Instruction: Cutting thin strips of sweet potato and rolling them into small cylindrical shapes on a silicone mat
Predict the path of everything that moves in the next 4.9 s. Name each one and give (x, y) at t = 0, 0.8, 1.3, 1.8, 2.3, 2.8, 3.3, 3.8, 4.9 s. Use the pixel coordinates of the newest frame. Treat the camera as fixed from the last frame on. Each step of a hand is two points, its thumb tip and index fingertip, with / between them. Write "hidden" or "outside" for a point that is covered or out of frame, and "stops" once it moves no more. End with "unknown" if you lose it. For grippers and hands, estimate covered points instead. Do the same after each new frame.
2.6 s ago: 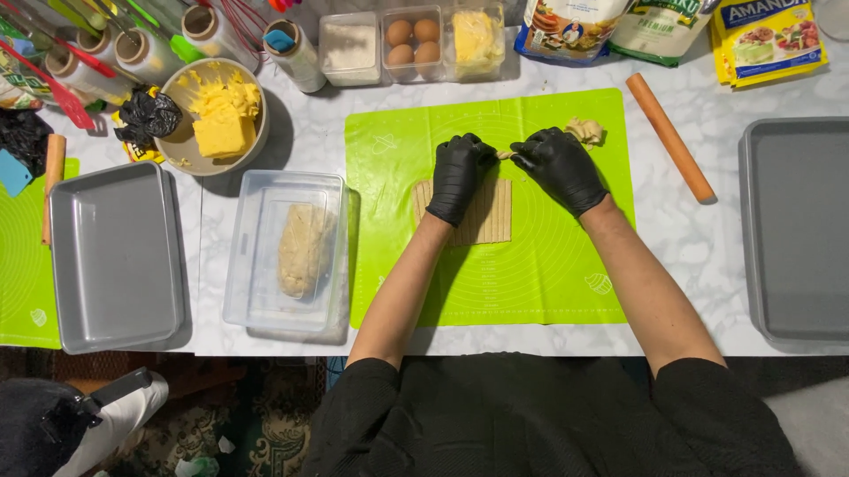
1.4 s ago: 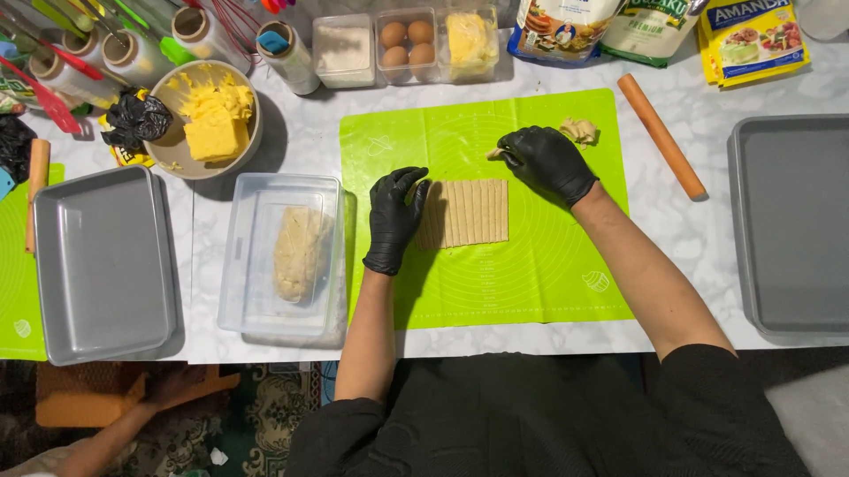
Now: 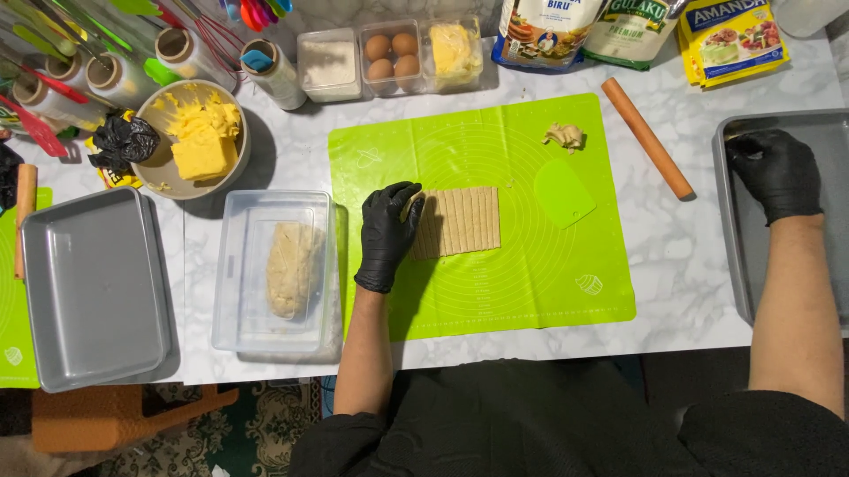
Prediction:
short twisted dough piece: (746, 144) (698, 106) stops
thin dough strip: (495, 217) (495, 217) (495, 217) (495, 217) (495, 233) (466, 148) (451, 147) (451, 157) (471, 155)
left hand: (420, 200)/(419, 188) (413, 199)/(409, 183) (423, 203)/(422, 181) (429, 203)/(428, 183) (500, 240)/(502, 207) (442, 152)/(446, 145) (449, 161)/(443, 130) (458, 182)/(443, 150) (473, 184)/(461, 146)
right hand: (729, 148)/(732, 137) (679, 141)/(685, 121) (506, 194)/(502, 184) (501, 190)/(500, 182) (501, 219)/(499, 208) (488, 139)/(486, 136) (452, 163)/(450, 132) (458, 187)/(452, 156) (481, 155)/(482, 146)

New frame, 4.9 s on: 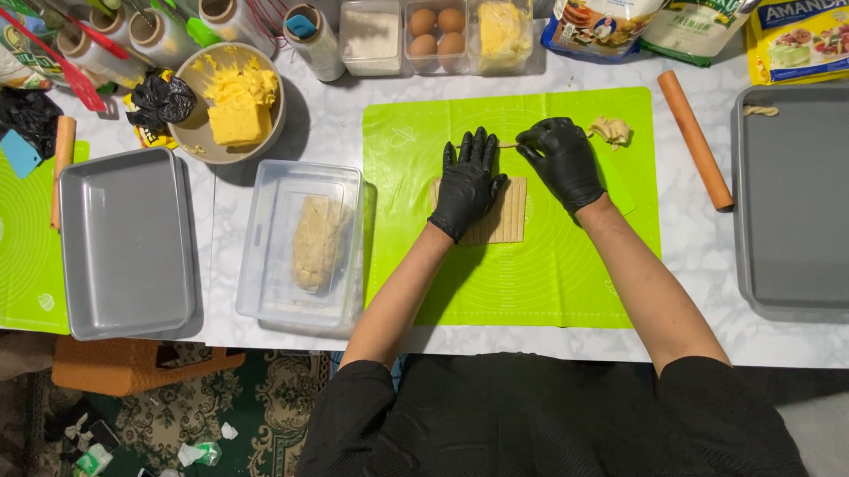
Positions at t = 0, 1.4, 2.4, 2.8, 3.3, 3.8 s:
thin dough strip: (505, 146) (490, 140) (487, 140) (486, 142) (493, 137) (500, 141)
left hand: (505, 175)/(496, 135) (482, 160)/(486, 128) (483, 168)/(480, 135) (481, 168)/(481, 135) (477, 161)/(476, 125) (464, 127)/(475, 111)
right hand: (517, 146)/(519, 137) (492, 160)/(489, 127) (485, 168)/(488, 131) (486, 169)/(487, 135) (499, 165)/(509, 126) (526, 144)/(526, 139)

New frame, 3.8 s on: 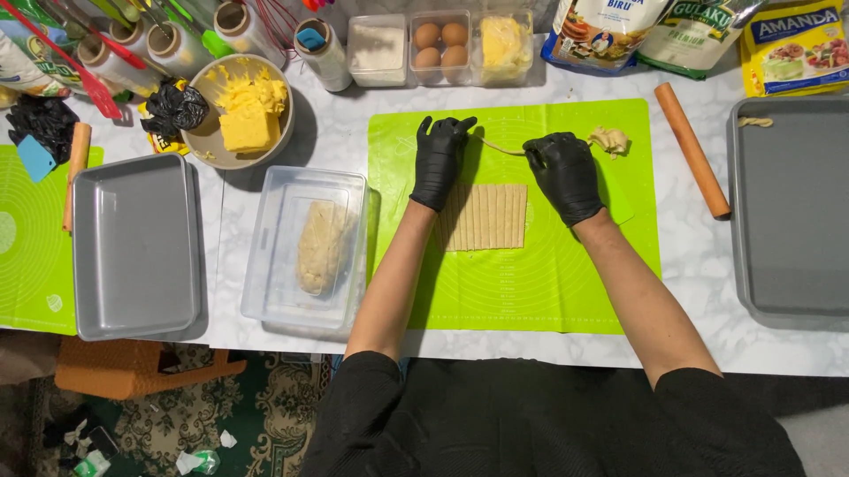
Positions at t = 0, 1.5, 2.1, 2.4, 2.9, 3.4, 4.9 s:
thin dough strip: (500, 148) (505, 146) (501, 146) (511, 145) (521, 154) (522, 153) (609, 133)
left hand: (465, 134)/(476, 119) (477, 173)/(479, 148) (470, 141)/(473, 135) (482, 133)/(486, 130) (524, 144)/(528, 139) (527, 163)/(525, 142) (505, 191)/(512, 169)
right hand: (526, 151)/(526, 146) (524, 154)/(527, 125) (533, 154)/(533, 151) (537, 141)/(537, 133) (526, 155)/(522, 146) (528, 156)/(528, 141) (636, 100)/(619, 85)

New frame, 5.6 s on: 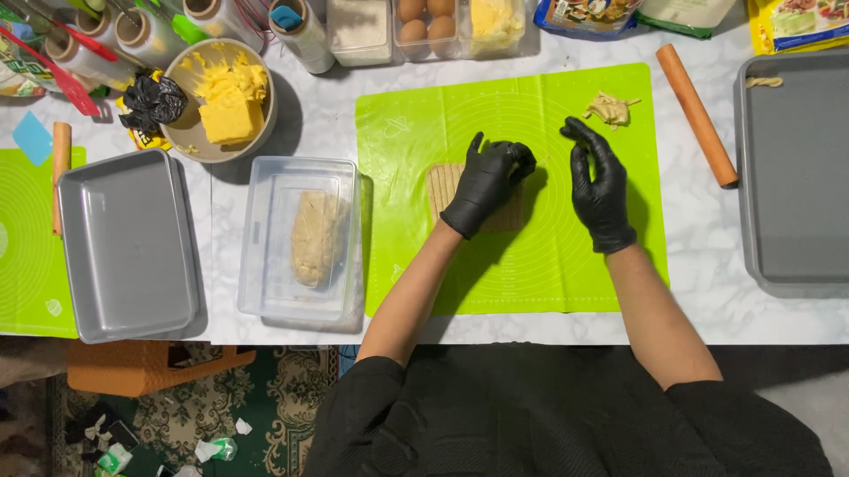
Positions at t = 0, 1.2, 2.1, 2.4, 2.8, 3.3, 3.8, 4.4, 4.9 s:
thin dough strip: (520, 189) (491, 118) (496, 120) (497, 134) (499, 133) hidden hidden (496, 126) (505, 123)
left hand: (533, 169)/(527, 162) (452, 127)/(455, 111) (500, 140)/(488, 110) (501, 163)/(491, 131) (494, 168)/(493, 134) (489, 147)/(488, 113) (489, 150)/(489, 112) (490, 145)/(487, 112) (498, 151)/(497, 114)
right hand: (579, 147)/(568, 122) (522, 121)/(515, 100) (501, 145)/(498, 110) (503, 168)/(501, 134) (503, 170)/(504, 132) (494, 149)/(488, 114) (497, 144)/(490, 110) (497, 145)/(499, 108) (507, 143)/(507, 103)

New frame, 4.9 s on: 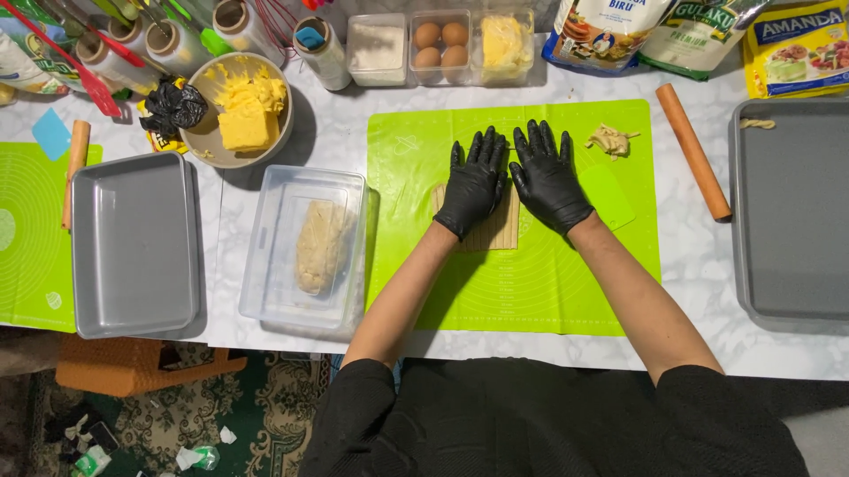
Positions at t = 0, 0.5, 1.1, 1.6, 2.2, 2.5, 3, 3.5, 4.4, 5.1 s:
left hand: (503, 173)/(504, 138) (504, 168)/(509, 135) (488, 174)/(481, 141) (480, 140)/(486, 134) (479, 178)/(477, 149) (476, 159)/(481, 138) (471, 153)/(475, 139) (477, 163)/(481, 140) (509, 140)/(517, 133) (514, 148)/(515, 136)
right hand: (512, 166)/(514, 129) (512, 165)/(514, 130) (527, 155)/(531, 118) (544, 173)/(532, 153) (533, 154)/(535, 127) (531, 184)/(524, 157) (543, 153)/(543, 152) (532, 183)/(524, 156) (540, 149)/(536, 143) (516, 162)/(522, 123)

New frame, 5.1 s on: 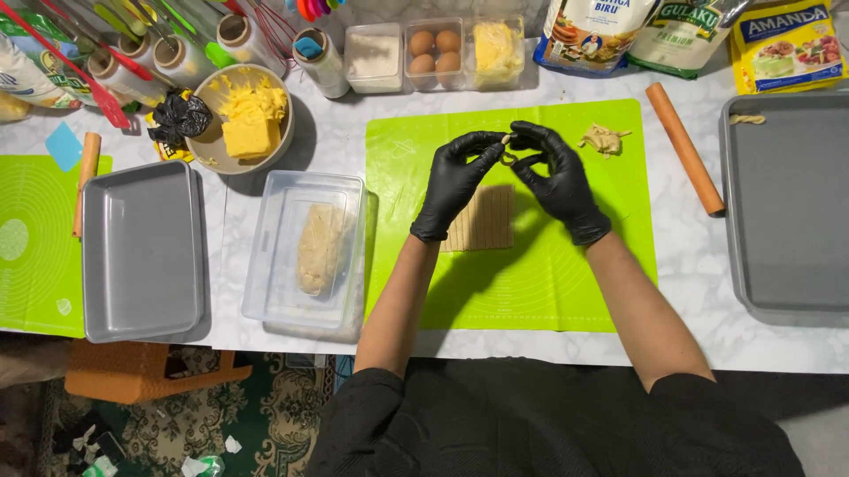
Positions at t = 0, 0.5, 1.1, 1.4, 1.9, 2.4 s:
thin dough strip: (507, 148) (502, 165) (504, 169) stops
left hand: (506, 146)/(506, 134) (485, 158)/(488, 149) (493, 169)/(497, 159) (495, 170)/(501, 162) (501, 172)/(504, 158) (496, 177)/(493, 166)
right hand: (509, 159)/(513, 122) (498, 177)/(503, 156) (511, 169)/(510, 157) (522, 166)/(519, 157) (526, 165)/(523, 154) (523, 169)/(522, 164)

